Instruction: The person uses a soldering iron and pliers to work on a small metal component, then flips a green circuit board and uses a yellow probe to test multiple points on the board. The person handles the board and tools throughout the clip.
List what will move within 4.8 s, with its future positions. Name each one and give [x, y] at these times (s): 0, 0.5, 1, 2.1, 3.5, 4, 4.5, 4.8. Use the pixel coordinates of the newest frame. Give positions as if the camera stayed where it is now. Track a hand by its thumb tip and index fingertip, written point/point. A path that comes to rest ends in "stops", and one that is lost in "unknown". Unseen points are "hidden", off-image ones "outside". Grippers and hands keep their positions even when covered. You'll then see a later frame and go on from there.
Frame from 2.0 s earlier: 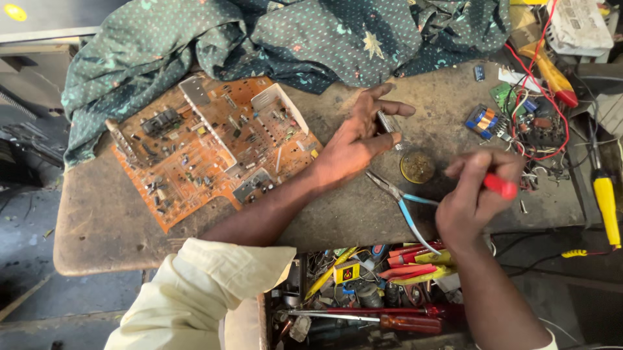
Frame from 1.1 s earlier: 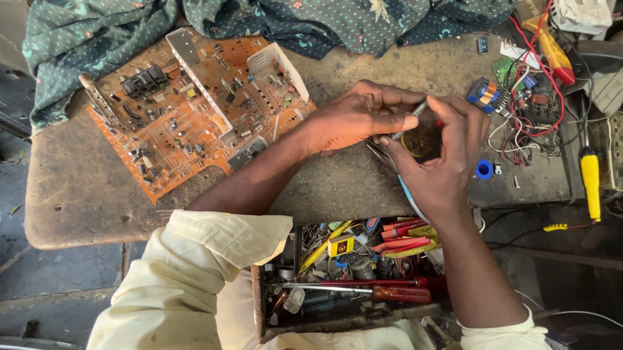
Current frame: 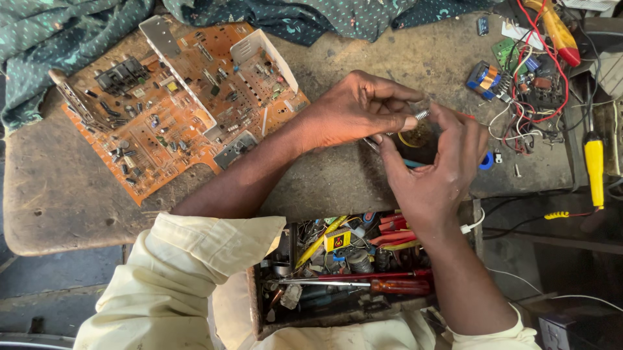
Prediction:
small multi-pin IC chip: [417, 118] [416, 125] [413, 125] [408, 141] [406, 150] [406, 147] [408, 142] [409, 141]
yellow-handled soldering iron: [594, 157] [594, 157] [594, 157] hidden [532, 222] [520, 229] [511, 235] [508, 236]
left hand: [409, 124]/[422, 95] [394, 141]/[436, 99] [389, 152]/[427, 106] [382, 163]/[427, 121] [380, 170]/[425, 133] [382, 170]/[426, 131] [383, 164]/[425, 125] [383, 162]/[424, 123]
right hand: [384, 141]/[430, 111] [393, 142]/[435, 112] [426, 165]/[507, 131] [598, 248]/[597, 243] [557, 243]/[565, 228] [556, 266]/[559, 257] [538, 263]/[544, 260] [538, 264]/[545, 262]

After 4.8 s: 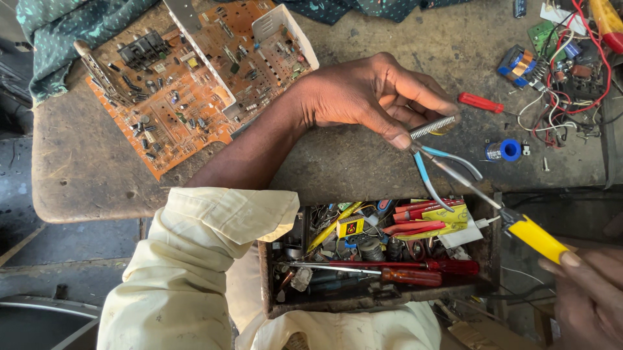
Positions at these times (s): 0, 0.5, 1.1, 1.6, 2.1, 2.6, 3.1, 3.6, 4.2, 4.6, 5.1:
yellow-handled soldering iron: [530, 232] [534, 232] [530, 231] [538, 231] [532, 229] [542, 234] [537, 230] [532, 230] [539, 231] [534, 229] [544, 233]
right hand: [559, 262]/[567, 261] [558, 259]/[569, 252] [560, 264]/[562, 264] [569, 267]/[577, 261] [563, 265]/[574, 259] [566, 268]/[578, 261] [565, 262]/[574, 259] [563, 259]/[572, 259] [568, 266]/[576, 263] [568, 260]/[577, 260] [575, 265]/[580, 262]

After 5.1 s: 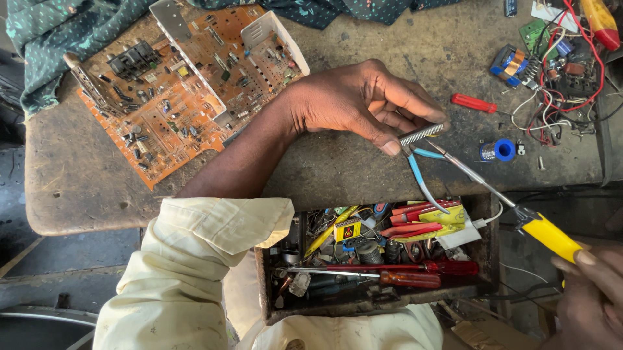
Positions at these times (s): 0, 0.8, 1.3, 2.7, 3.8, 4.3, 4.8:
small multi-pin IC chip: [422, 134] [420, 136] [421, 135] [420, 135] [420, 132] [424, 99] [425, 124]
yellow-handled soldering iron: [542, 231] [533, 229] [539, 232] [537, 231] [545, 230] [542, 209] [545, 236]
left hand: [394, 156]/[442, 116] [393, 158]/[439, 120] [392, 156]/[440, 118] [392, 157]/[440, 118] [393, 154]/[438, 116] [406, 126]/[440, 82] [398, 148]/[439, 106]
right hand: [574, 264]/[580, 260] [560, 263]/[574, 259] [565, 261]/[576, 259] [559, 261]/[572, 254] [571, 261]/[577, 258] [605, 284]/[592, 278] [575, 265]/[578, 259]

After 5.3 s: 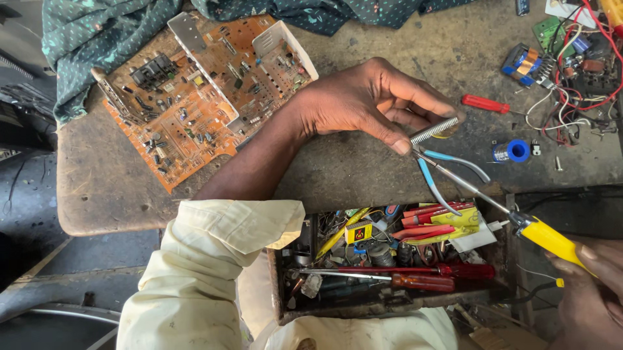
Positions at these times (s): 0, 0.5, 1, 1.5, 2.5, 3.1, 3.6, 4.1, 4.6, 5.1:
yellow-handled soldering iron: [541, 234] [533, 230] [530, 229] [529, 232] [535, 231] [533, 230] [553, 234] [560, 222] [556, 221] [552, 222]
right hand: [569, 265]/[584, 252] [551, 242]/[539, 235] [559, 257]/[563, 244] [562, 261]/[569, 252] [572, 271]/[565, 248] [564, 261]/[573, 249] [584, 268]/[598, 253] [585, 257]/[599, 244] [577, 254]/[596, 244] [576, 258]/[591, 247]

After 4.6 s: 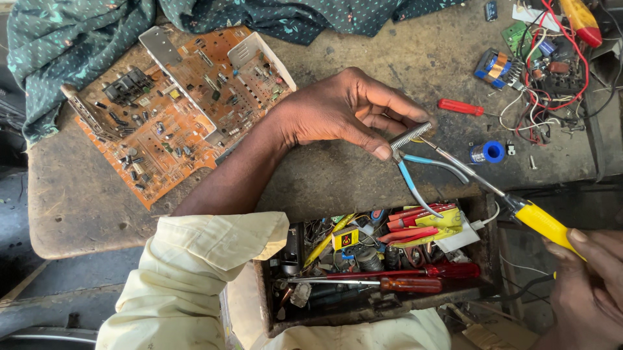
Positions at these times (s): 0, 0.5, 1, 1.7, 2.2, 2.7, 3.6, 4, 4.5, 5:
yellow-handled soldering iron: [534, 218] [530, 219] [542, 225] [534, 221] [572, 222] [583, 222] [535, 218] [533, 218] [532, 222] [534, 223]
right hand: [556, 249]/[572, 239] [555, 253]/[568, 242] [567, 259]/[582, 244] [559, 251]/[570, 244] [579, 261]/[593, 247] [595, 270]/[611, 250] [554, 245]/[566, 241] [553, 243]/[565, 239] [552, 246]/[567, 241] [558, 249]/[572, 238]

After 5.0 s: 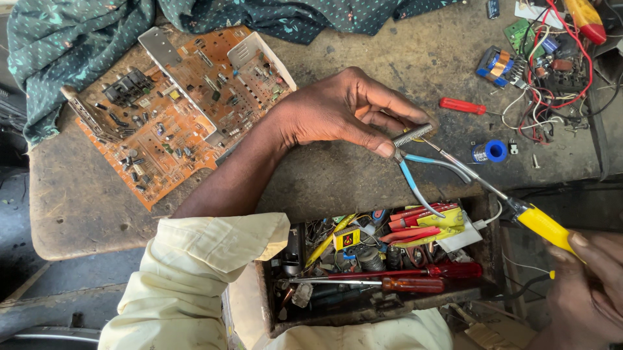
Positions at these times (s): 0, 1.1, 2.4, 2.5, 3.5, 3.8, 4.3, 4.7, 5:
small multi-pin IC chip: [413, 135] [411, 136] [412, 139] [411, 140] [410, 141] [408, 132] [406, 123] stops
yellow-handled soldering iron: [537, 223] [539, 220] [555, 229] [554, 231] [553, 227] outside outside outside outside
left hand: [387, 156]/[423, 118] [388, 156]/[423, 119] [384, 165]/[428, 120] [382, 167]/[429, 123] [382, 168]/[429, 124] [381, 157]/[422, 113] [382, 150]/[423, 104] stops
right hand: [561, 249]/[575, 237] [566, 248]/[578, 237] [576, 261]/[594, 240] [574, 262]/[593, 246] [575, 261]/[591, 253] outside outside outside outside

